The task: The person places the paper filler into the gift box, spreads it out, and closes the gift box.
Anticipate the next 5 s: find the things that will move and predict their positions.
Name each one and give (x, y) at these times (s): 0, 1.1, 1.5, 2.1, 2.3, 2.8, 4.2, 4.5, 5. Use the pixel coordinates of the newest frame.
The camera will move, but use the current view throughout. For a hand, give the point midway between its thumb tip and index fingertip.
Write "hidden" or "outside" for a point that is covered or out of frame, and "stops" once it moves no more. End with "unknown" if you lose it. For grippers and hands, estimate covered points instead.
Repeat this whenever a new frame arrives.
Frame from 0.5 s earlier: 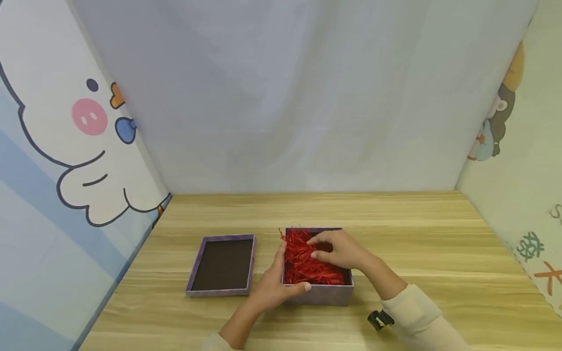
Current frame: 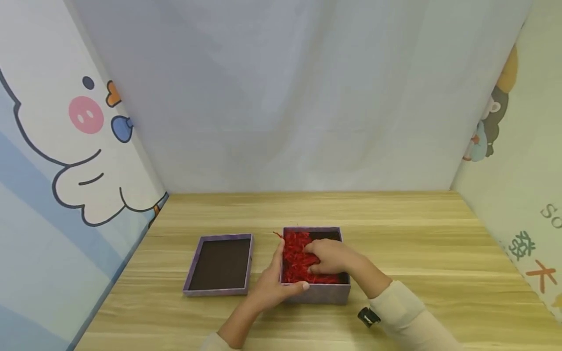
red shredded paper filler: (306, 261) (307, 267) (310, 265) (309, 263) (309, 267) (312, 273) (304, 276) stops
left hand: (291, 254) (291, 254) (291, 254) (290, 255) (288, 259) (277, 266) (200, 265) stops
right hand: (301, 256) (289, 254) (293, 243) (301, 267) (303, 258) (295, 257) (241, 266) stops

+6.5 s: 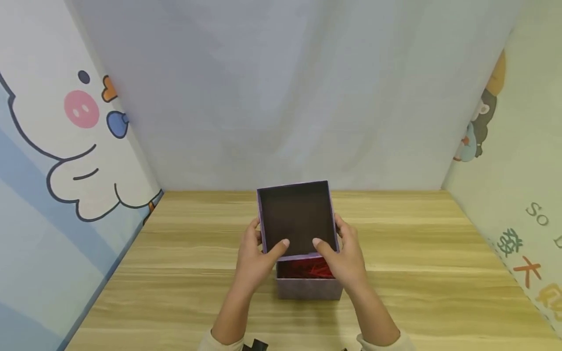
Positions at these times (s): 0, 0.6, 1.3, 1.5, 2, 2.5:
purple gift box lid with bow: (298, 220) (311, 226) (310, 231) (311, 232) (311, 242) (311, 248)
left hand: (270, 225) (279, 225) (290, 239) (294, 241) (295, 251) (292, 252)
right hand: (318, 224) (335, 219) (322, 233) (322, 236) (321, 246) (324, 247)

